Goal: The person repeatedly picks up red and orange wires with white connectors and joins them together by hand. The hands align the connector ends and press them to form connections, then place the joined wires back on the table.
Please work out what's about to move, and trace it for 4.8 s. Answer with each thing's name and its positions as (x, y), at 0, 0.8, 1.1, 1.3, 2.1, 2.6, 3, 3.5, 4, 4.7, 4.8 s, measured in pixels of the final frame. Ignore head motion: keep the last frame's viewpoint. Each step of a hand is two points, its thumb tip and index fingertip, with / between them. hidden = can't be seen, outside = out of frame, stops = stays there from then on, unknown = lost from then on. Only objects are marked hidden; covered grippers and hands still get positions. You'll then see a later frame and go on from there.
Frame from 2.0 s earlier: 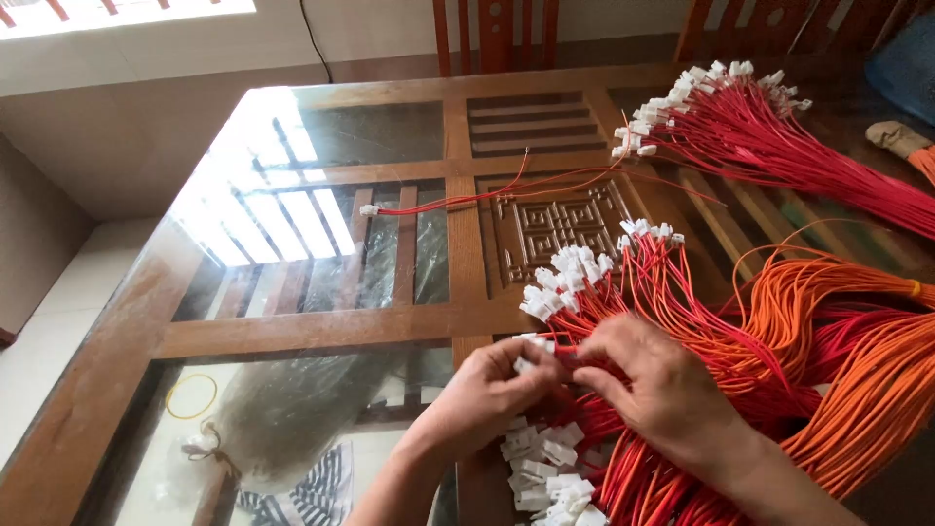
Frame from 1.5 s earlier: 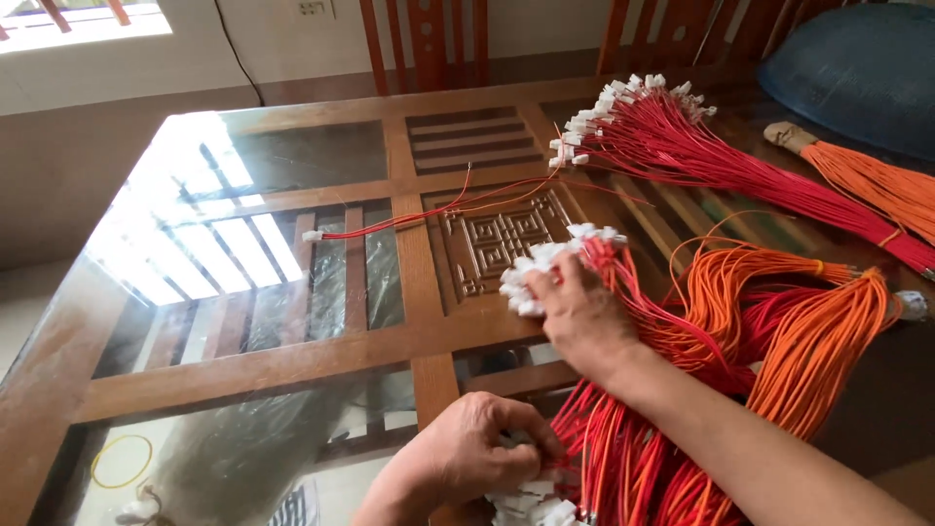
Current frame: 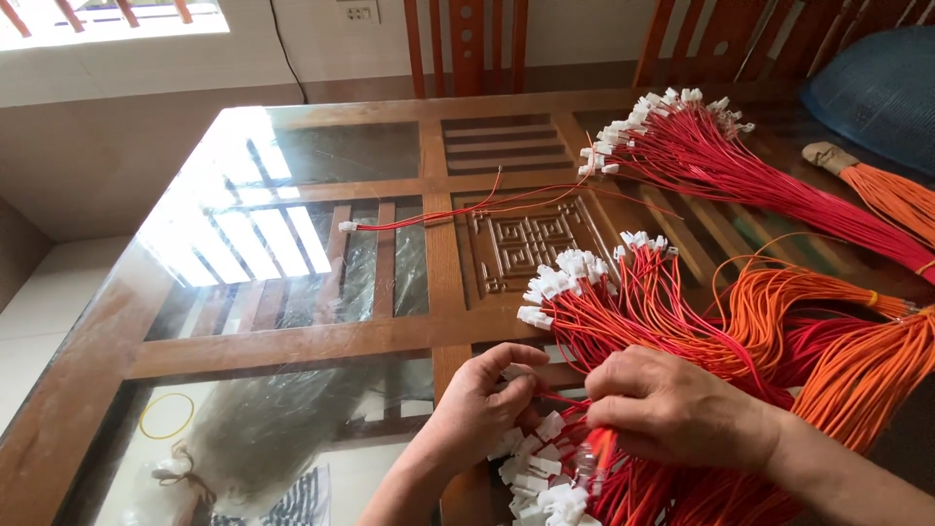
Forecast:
bunch of red and orange wires with metal terminals: (643, 453) (612, 365) (612, 363) (615, 360) (623, 362) stops
white connector with red wire: (516, 376) (534, 358) (536, 366) (536, 369) (525, 365) (518, 369) (514, 367) (523, 353) stops
left hand: (530, 375)/(549, 367) (538, 355)/(537, 361) (537, 355)/(538, 366) (536, 356)/(540, 364) (522, 356)/(532, 347) (522, 352)/(522, 352) (514, 356)/(524, 344) stops
right hand: (593, 430)/(597, 423) (549, 370)/(587, 379) (559, 368)/(574, 386) (565, 359)/(556, 370) (573, 367)/(565, 368) (577, 356)/(571, 362) (578, 354)/(574, 364) (580, 355)/(573, 357) (575, 369)/(576, 360) (580, 364)/(574, 354) (581, 364)/(574, 355)

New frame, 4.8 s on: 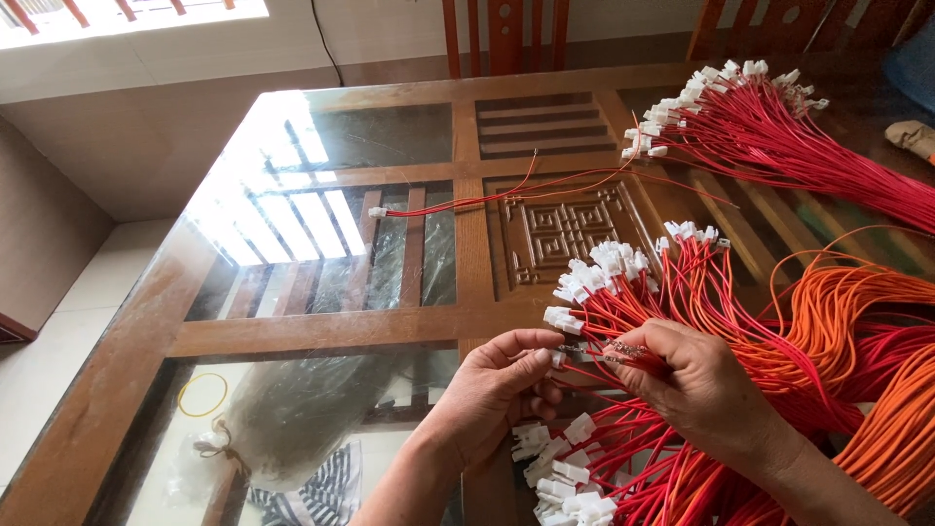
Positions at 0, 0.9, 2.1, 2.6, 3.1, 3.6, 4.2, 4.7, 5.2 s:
bunch of red and orange wires with metal terminals: (666, 365) (664, 375) (657, 388) (656, 389) (657, 389) (651, 393) (651, 398) (639, 362) (650, 359)
white connector with red wire: (555, 358) (558, 360) (574, 369) (577, 371) (579, 374) (580, 382) (570, 361) (575, 355) (575, 356)
left hand: (550, 357)/(558, 344) (551, 355)/(563, 346) (568, 365)/(579, 360) (571, 365)/(581, 361) (574, 368)/(583, 365) (585, 379)/(592, 376) (567, 350)/(573, 346) (574, 356)/(579, 347) (574, 352)/(572, 364)
right hand: (616, 367)/(609, 357) (612, 378)/(611, 377) (612, 390)/(608, 392) (613, 390)/(613, 397) (610, 392)/(611, 396) (607, 393)/(611, 401) (599, 402)/(587, 385) (592, 360)/(596, 380) (604, 356)/(602, 377)

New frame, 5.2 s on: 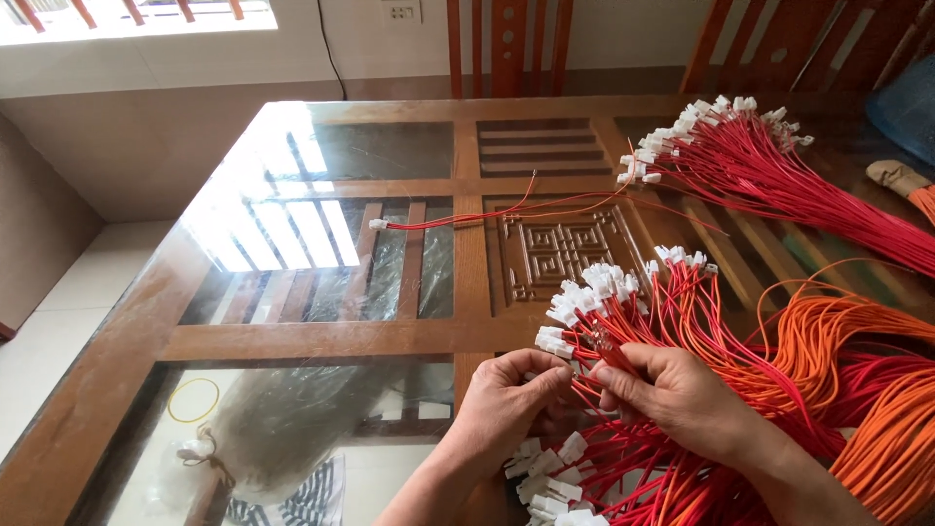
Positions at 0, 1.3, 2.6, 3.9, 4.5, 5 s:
bunch of red and orange wires with metal terminals: (643, 378) (635, 392) (643, 385) (644, 381) (641, 390) (668, 385)
left hand: (570, 368)/(567, 380) (568, 375)/(569, 382) (549, 368)/(557, 357) (563, 372)/(568, 366) (579, 383)/(582, 376) (569, 370)/(568, 367)
right hand: (597, 374)/(596, 395) (590, 391)/(584, 398) (596, 380)/(595, 379) (596, 374)/(618, 399) (587, 382)/(603, 404) (621, 382)/(619, 386)

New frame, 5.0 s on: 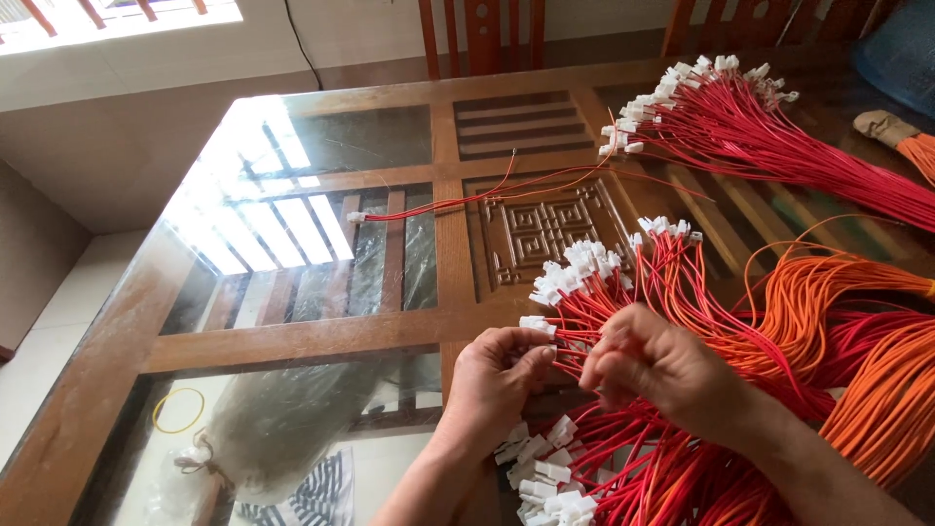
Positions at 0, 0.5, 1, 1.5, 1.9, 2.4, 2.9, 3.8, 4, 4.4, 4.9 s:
bunch of red and orange wires with metal terminals: (650, 358) (617, 363) (624, 359) (653, 354) (668, 358) (663, 361) (660, 356) (647, 362) (652, 360) (650, 363) (633, 367)
left hand: (552, 350)/(551, 346) (528, 372)/(525, 363) (560, 379)/(552, 364) (570, 375)/(567, 360) (569, 366)/(571, 363) (567, 368)/(571, 361) (559, 363)/(567, 362) (553, 358)/(561, 354) (553, 360)/(561, 354) (552, 358)/(562, 354) (559, 357)/(562, 351)
right hand: (602, 359)/(602, 363) (574, 367)/(566, 343) (578, 358)/(586, 376) (598, 348)/(618, 374) (611, 360)/(633, 378) (610, 362)/(640, 378) (606, 357)/(628, 373) (592, 355)/(611, 381) (596, 355)/(621, 374) (595, 356)/(615, 375) (585, 363)/(599, 380)

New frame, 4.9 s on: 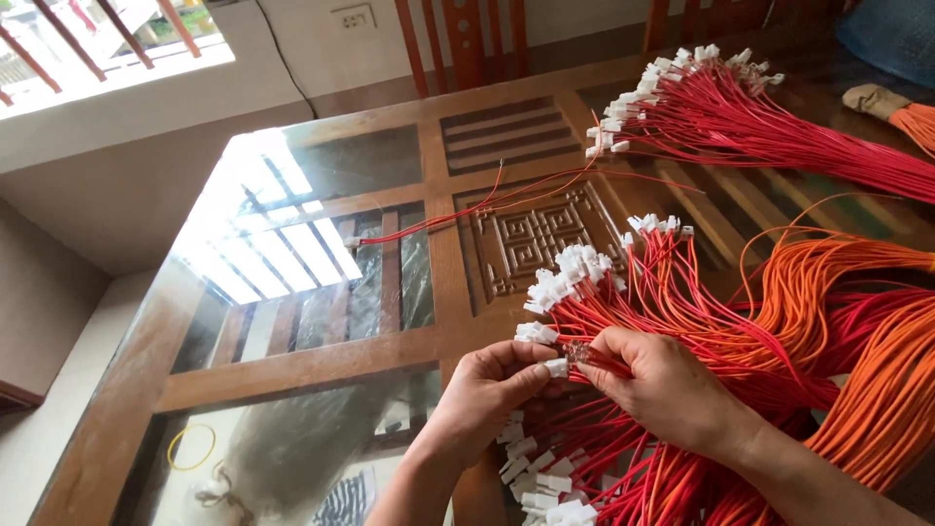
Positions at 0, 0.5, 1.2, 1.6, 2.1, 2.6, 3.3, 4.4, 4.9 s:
bunch of red and orange wires with metal terminals: (628, 371) (621, 370) (602, 377) (603, 312) (598, 292) (592, 302) (607, 294) (593, 307) (595, 301)
large bundle of red wires with white connectors: (603, 449) (603, 449) (603, 449) (612, 411) (596, 382) stops
left hand: (553, 367)/(556, 360) (556, 368)/(561, 360) (510, 373)/(531, 355) (523, 379)/(534, 363) (504, 329)/(503, 323) (508, 323)/(511, 324) (527, 310)/(525, 317) (521, 344)/(518, 330) (515, 352)/(513, 339)
right hand: (580, 371)/(595, 386) (576, 371)/(592, 384) (584, 376)/(564, 352) (575, 313)/(582, 316) (546, 298)/(543, 297) (550, 300)/(554, 315) (561, 299)/(566, 300) (558, 299)/(559, 316) (550, 290)/(550, 310)

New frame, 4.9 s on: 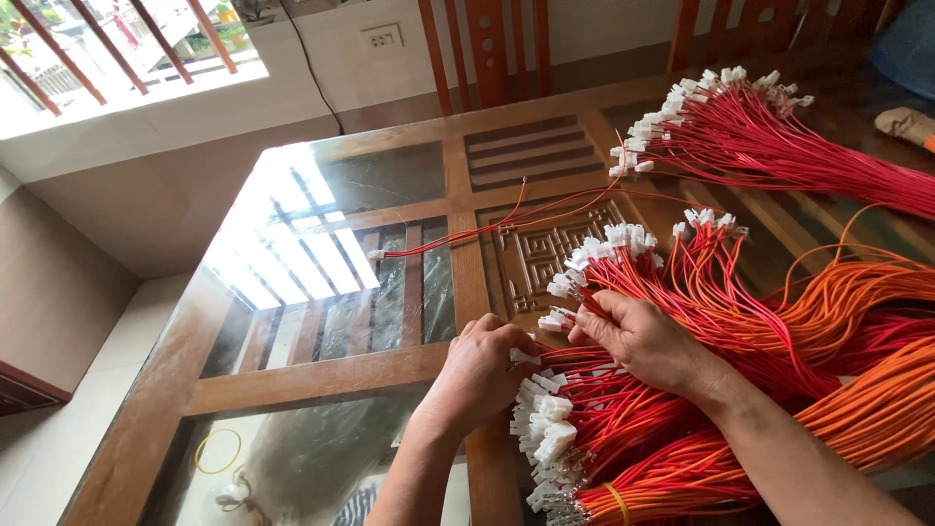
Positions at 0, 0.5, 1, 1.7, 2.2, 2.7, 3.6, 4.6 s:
white connector with red wire: (523, 355) (527, 350) (526, 345) (525, 340) (524, 347) (529, 333) (532, 332) (537, 335)
left hand: (536, 372)/(534, 359) (540, 359)/(542, 345) (532, 350)/(542, 356) (510, 370)/(533, 359) (512, 360)/(520, 365) (523, 333)/(527, 327) (525, 329)/(527, 319) (529, 339)/(531, 328)
right hand: (573, 312)/(572, 331) (579, 315)/(576, 337) (577, 317)/(574, 342) (570, 332)/(591, 353) (570, 338)/(591, 356) (571, 336)/(585, 356) (570, 332)/(559, 333) (573, 334)/(567, 333)

